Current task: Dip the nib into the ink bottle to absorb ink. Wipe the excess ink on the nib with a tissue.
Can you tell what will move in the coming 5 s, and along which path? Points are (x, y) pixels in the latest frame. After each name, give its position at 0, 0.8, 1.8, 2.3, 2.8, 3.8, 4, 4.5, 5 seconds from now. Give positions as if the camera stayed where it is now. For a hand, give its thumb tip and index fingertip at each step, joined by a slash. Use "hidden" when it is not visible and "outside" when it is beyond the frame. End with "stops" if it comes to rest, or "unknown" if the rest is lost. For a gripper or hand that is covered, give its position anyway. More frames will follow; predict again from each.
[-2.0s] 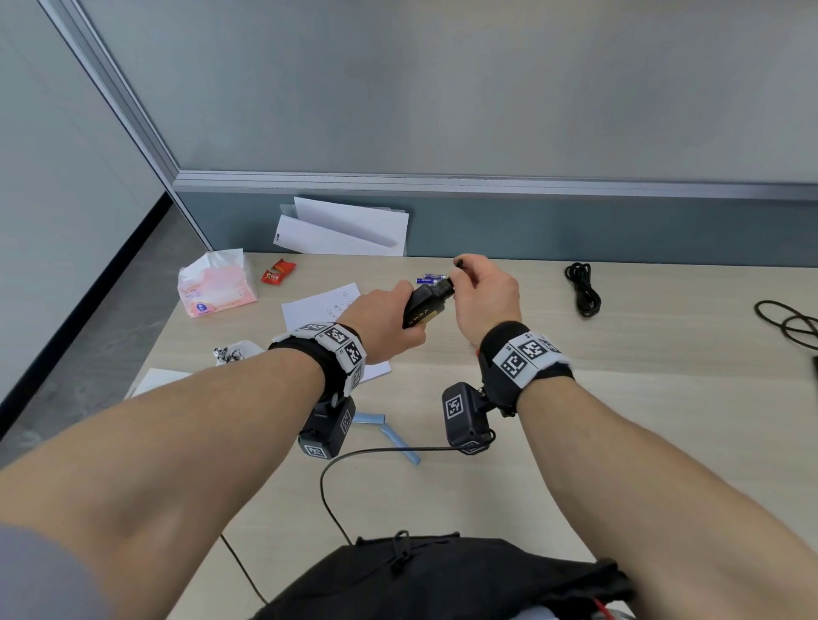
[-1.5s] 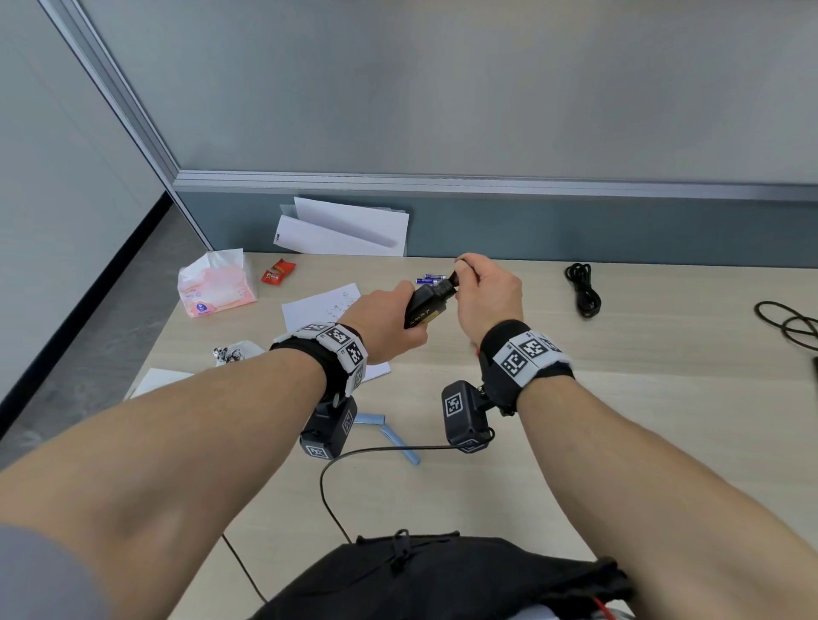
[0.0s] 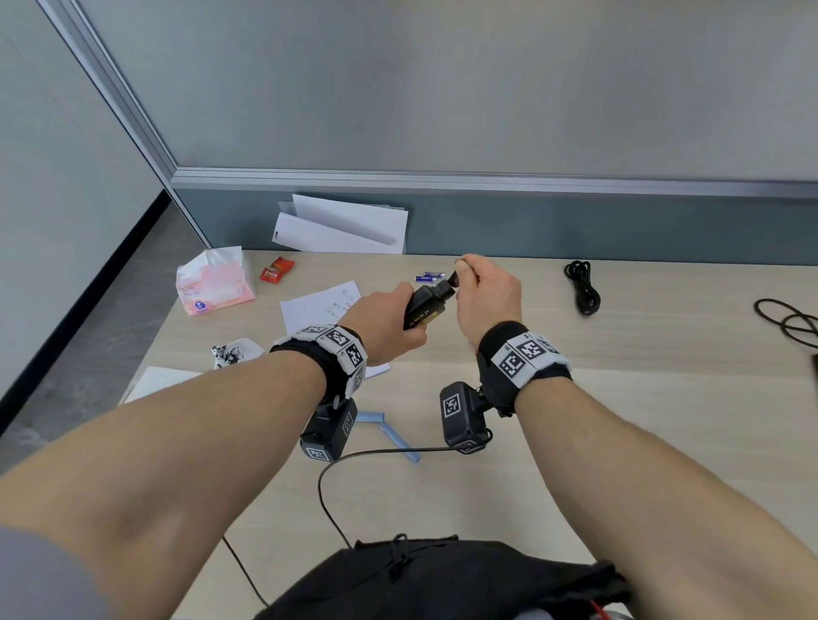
black ink bottle with yellow label: (426, 306) (403, 296) (319, 278) (297, 263) (244, 283) stops
fountain pen nib section with ink converter: (454, 277) (431, 251) (349, 234) (344, 216) (347, 238) (400, 271) (393, 280) (417, 305) (388, 286)
left hand: (422, 327)/(408, 308) (410, 303)/(392, 292) (354, 285)/(335, 269) (325, 273)/(321, 234) (298, 280)/(309, 241) (328, 283)/(339, 259) (311, 286)/(322, 263) (295, 266)/(302, 246) (241, 261)/(245, 244)
right hand: (463, 261)/(452, 277) (444, 233)/(431, 237) (359, 213)/(349, 212) (351, 194)/(343, 193) (357, 221)/(350, 219) (413, 248)/(406, 250) (407, 254)/(399, 257) (434, 285)/(427, 293) (355, 234)/(358, 241)

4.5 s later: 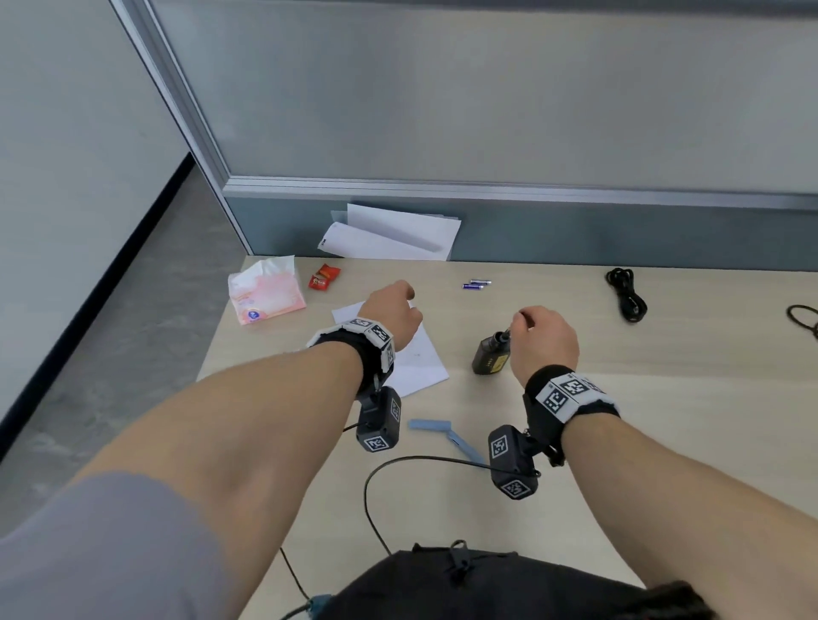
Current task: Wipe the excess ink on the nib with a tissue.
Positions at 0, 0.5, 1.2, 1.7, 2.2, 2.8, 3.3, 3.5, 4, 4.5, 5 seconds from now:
fountain pen nib section with ink converter: (510, 331) (484, 317) (451, 299) (461, 297) (400, 271) (363, 287) (392, 312) (394, 309) (380, 310) (415, 316) (405, 300)
crumpled ink-stained tissue: hidden hidden hidden hidden (282, 341) (294, 275) (350, 255) (348, 259) (330, 272) (325, 368) (333, 387)
left hand: (409, 306)/(409, 292) (361, 306)/(358, 294) (348, 308)/(345, 297) (341, 309)/(338, 298) (272, 358)/(269, 352) (315, 310)/(310, 319) (382, 310)/(381, 310) (370, 320)/(380, 306) (378, 319)/(378, 318) (375, 351)/(342, 373) (212, 248)/(205, 224)
right hand: (525, 313)/(516, 321) (456, 279)/(453, 285) (469, 273)/(462, 278) (480, 272)/(471, 278) (423, 245)/(413, 253) (382, 260)/(375, 263) (405, 283)/(397, 289) (405, 279)/(398, 286) (389, 286)/(381, 292) (429, 285)/(422, 293) (422, 264)/(412, 273)

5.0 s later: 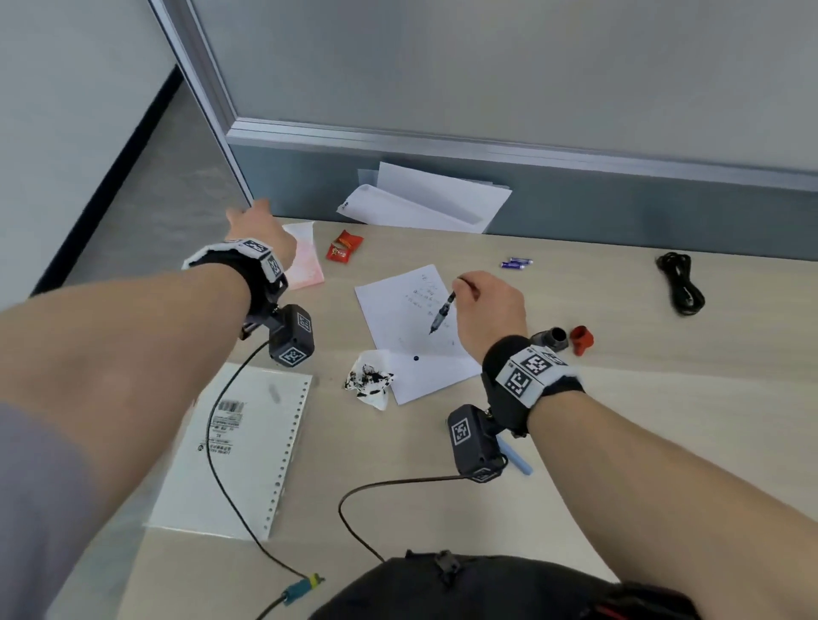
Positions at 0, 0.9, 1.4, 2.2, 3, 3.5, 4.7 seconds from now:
white tissue sheet: (299, 233) (310, 201) (423, 291) (432, 343) (427, 340) (426, 332) (431, 337)
left hand: (270, 243)/(265, 220) (278, 181)/(278, 191) (405, 273)/(408, 269) (422, 304)/(420, 318) (423, 313)/(419, 312) (415, 297)/(419, 296) (435, 315)/(406, 336)

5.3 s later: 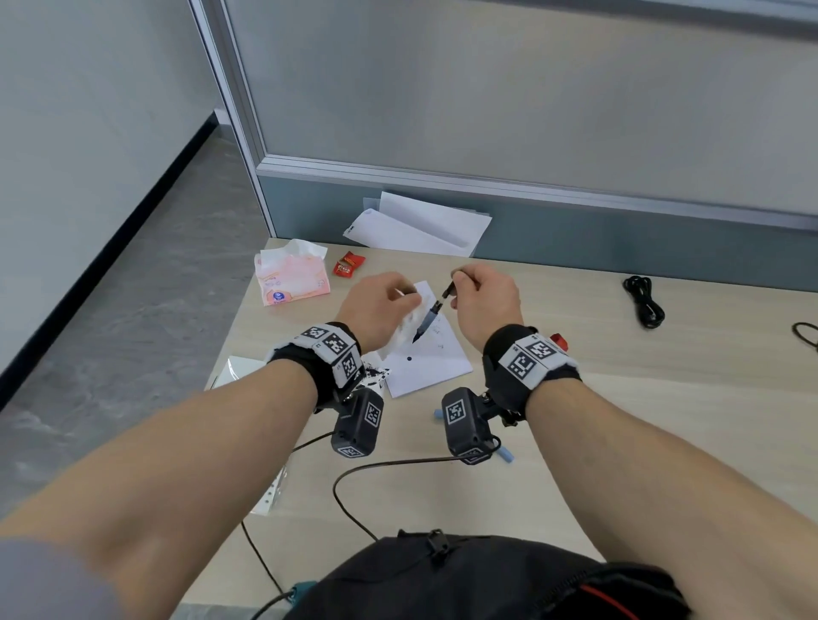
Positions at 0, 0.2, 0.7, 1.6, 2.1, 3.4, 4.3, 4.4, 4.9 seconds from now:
fountain pen nib section with ink converter: (433, 312) (436, 314) (442, 300) (442, 299) (453, 292) (473, 294) (446, 302) (443, 302) (477, 329)
white tissue sheet: (406, 326) (409, 327) (416, 339) (395, 306) (435, 324) (453, 321) (418, 295) (426, 291) (460, 355)
left hand: (418, 293)/(415, 299) (418, 295)/(426, 305) (437, 323)/(432, 319) (385, 292)/(387, 311) (434, 306)/(430, 295) (451, 298)/(454, 302) (417, 274)/(401, 301) (418, 274)/(400, 301) (469, 346)/(451, 355)
right hand: (461, 274)/(448, 277) (460, 274)/(446, 277) (453, 273)/(440, 275) (477, 262)/(464, 269) (477, 266)/(466, 275) (484, 275)/(475, 286) (477, 266)/(465, 275) (475, 266)/(462, 276) (491, 310)/(476, 312)

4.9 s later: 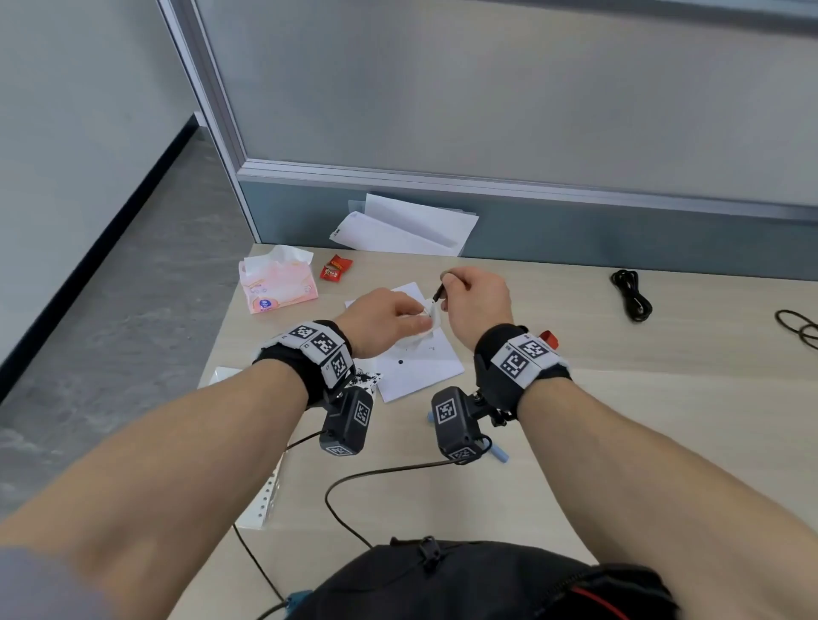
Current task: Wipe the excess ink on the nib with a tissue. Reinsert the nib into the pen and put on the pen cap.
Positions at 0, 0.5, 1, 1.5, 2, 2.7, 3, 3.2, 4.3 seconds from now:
fountain pen nib section with ink converter: (437, 298) (450, 312) (455, 281) (446, 284) (406, 280) (397, 295) (402, 308) (400, 312) (393, 314)
light blue pen barrel: (497, 453) (497, 453) (497, 453) (497, 453) (497, 453) (462, 298) (454, 300) (446, 303) (418, 308)
white tissue sheet: (423, 326) (429, 329) (439, 309) (434, 310) (394, 301) (382, 309) (385, 321) stops
left hand: (430, 316)/(413, 328) (433, 314)/(408, 334) (434, 298)/(419, 318) (432, 304)/(418, 312) (391, 297)/(385, 303) (377, 301)/(373, 304) (382, 310)/(382, 305) stops
right hand: (450, 277)/(435, 280) (472, 291)/(459, 294) (476, 259)/(462, 267) (471, 253)/(460, 260) (449, 319)/(443, 335) (461, 309)/(459, 306) (454, 306)/(447, 300) (451, 308)/(440, 298) (435, 286)/(435, 294)

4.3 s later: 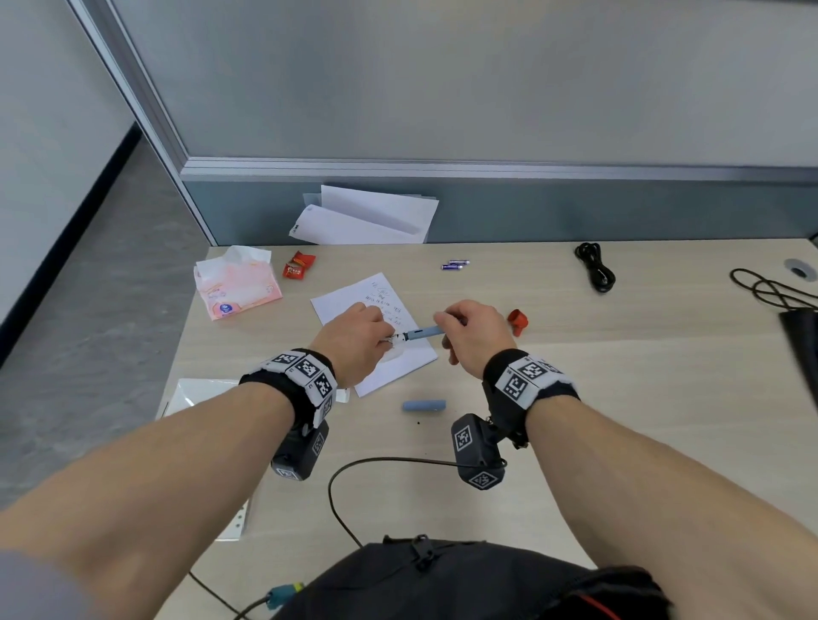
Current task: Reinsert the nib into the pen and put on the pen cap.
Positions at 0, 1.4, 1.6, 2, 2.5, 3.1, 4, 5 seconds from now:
fountain pen nib section with ink converter: (397, 337) (407, 329) (404, 331) (405, 337) (402, 343) (413, 345) (432, 331) (422, 315)
light blue pen barrel: (424, 332) (439, 323) (434, 323) (432, 329) (429, 333) (439, 337) (454, 329) (440, 318)
white tissue sheet: (392, 348) (403, 342) (400, 343) (400, 350) (397, 355) (391, 319) (431, 318) (420, 308)
left hand: (391, 333)/(389, 333) (400, 326)/(396, 326) (399, 327)/(395, 327) (399, 334)/(395, 336) (396, 339)/(390, 345) (392, 318)/(387, 307) (425, 327)/(425, 324) (406, 319)/(403, 318)
right hand: (439, 310)/(439, 318) (437, 300)/(457, 326) (434, 311)/(446, 322) (439, 306)/(454, 336) (434, 322)/(444, 336) (450, 322)/(450, 331) (469, 314)/(457, 320) (460, 306)/(448, 314)

